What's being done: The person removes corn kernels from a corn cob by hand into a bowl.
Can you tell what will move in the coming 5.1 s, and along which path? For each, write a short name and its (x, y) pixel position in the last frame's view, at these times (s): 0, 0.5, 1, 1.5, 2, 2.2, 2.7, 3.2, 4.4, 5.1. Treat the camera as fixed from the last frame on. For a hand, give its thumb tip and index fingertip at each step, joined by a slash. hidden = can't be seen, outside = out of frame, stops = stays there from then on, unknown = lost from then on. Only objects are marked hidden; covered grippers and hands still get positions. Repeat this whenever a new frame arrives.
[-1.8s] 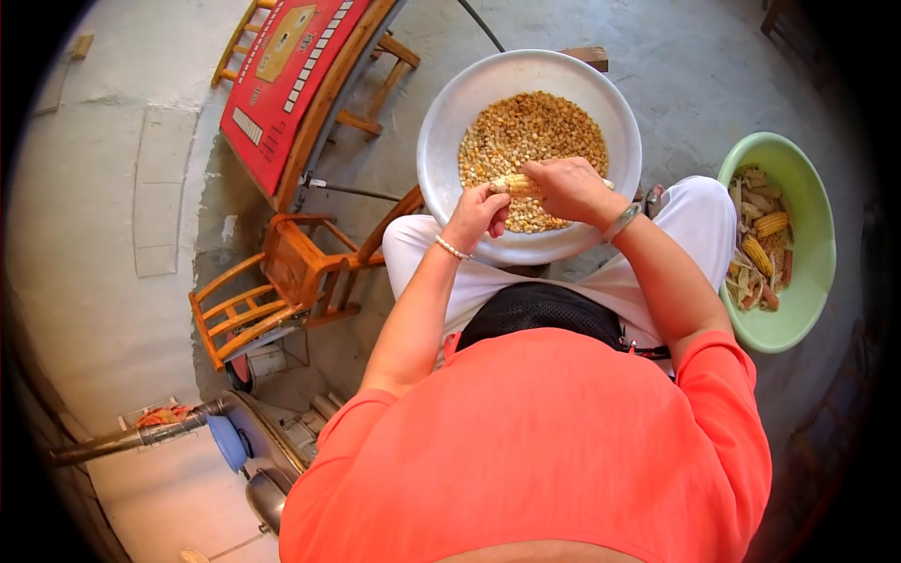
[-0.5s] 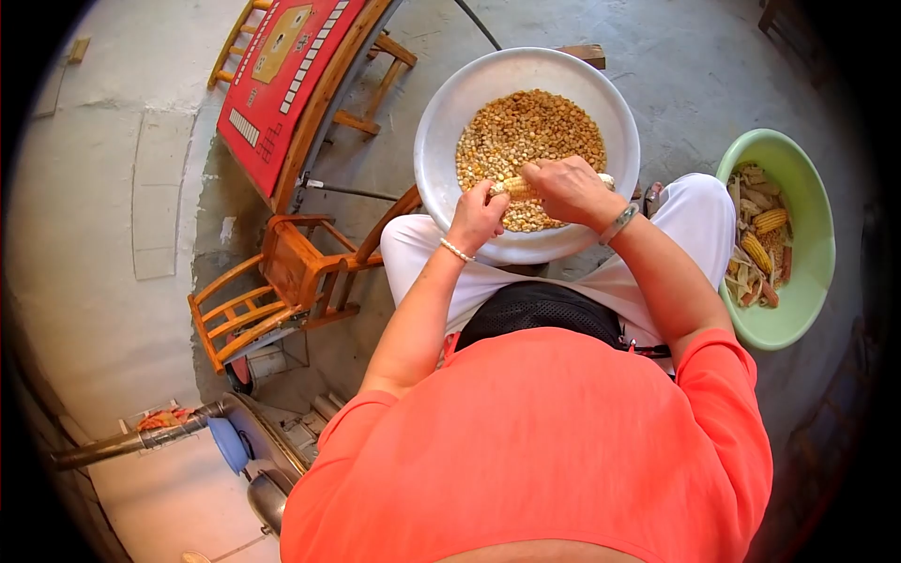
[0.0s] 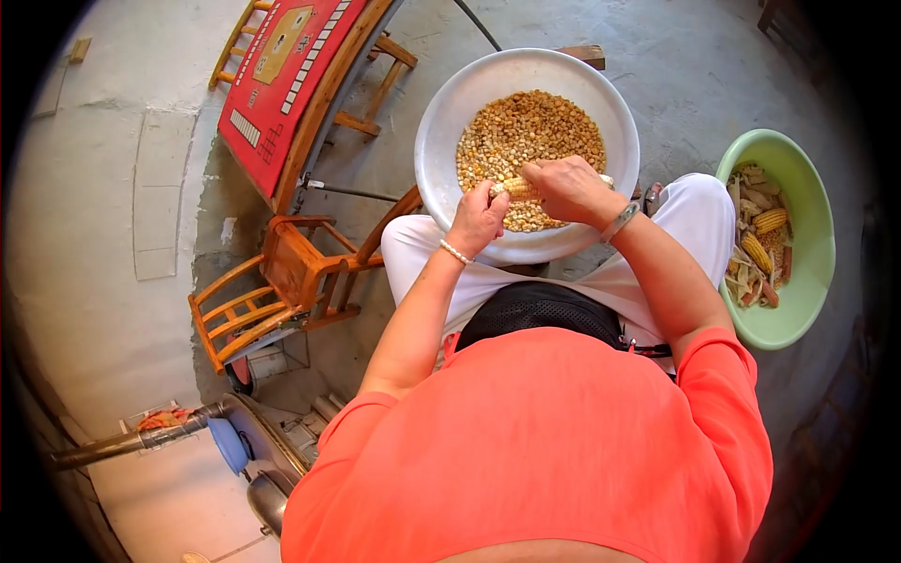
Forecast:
right hand: (545, 190)/(540, 182) (540, 192)/(537, 179) (540, 189)/(536, 177) (539, 181)/(538, 176) (536, 184)/(533, 179) (536, 185)/(532, 180) (537, 189)/(529, 175) (541, 186)/(536, 178) (540, 184)/(535, 178) (532, 191)/(526, 169)

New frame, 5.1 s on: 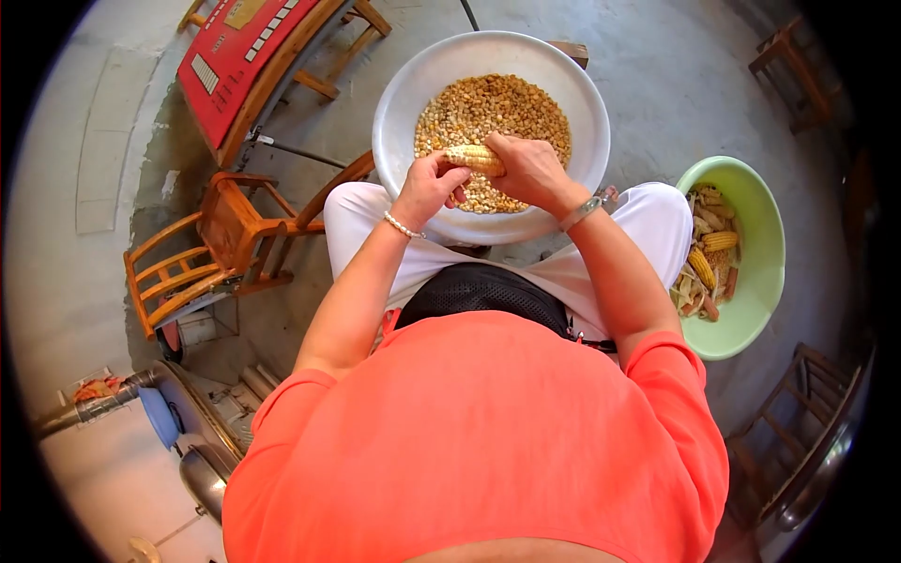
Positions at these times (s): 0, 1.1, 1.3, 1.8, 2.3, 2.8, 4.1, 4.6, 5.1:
left hand: (467, 170)/(469, 169) (460, 167)/(457, 185) (456, 168)/(456, 184) (457, 167)/(453, 178) (454, 170)/(457, 175) (461, 172)/(465, 176) (465, 170)/(465, 175) (462, 170)/(466, 166) (464, 171)/(461, 183)

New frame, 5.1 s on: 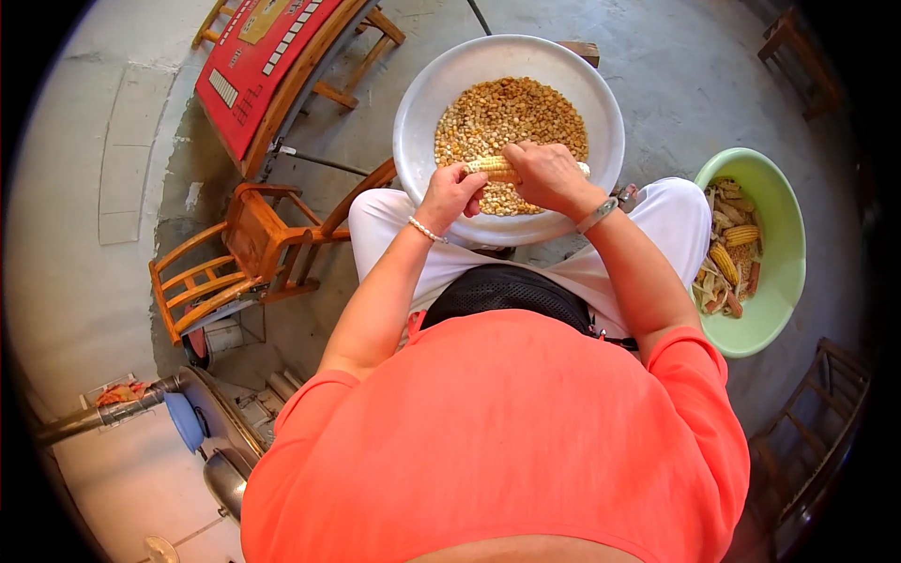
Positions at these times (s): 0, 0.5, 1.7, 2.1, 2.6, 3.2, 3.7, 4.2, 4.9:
right hand: (521, 171)/(518, 165) (517, 172)/(515, 165) (520, 172)/(517, 164) (513, 179)/(506, 156) (517, 175)/(502, 151) (516, 174)/(510, 161) stops

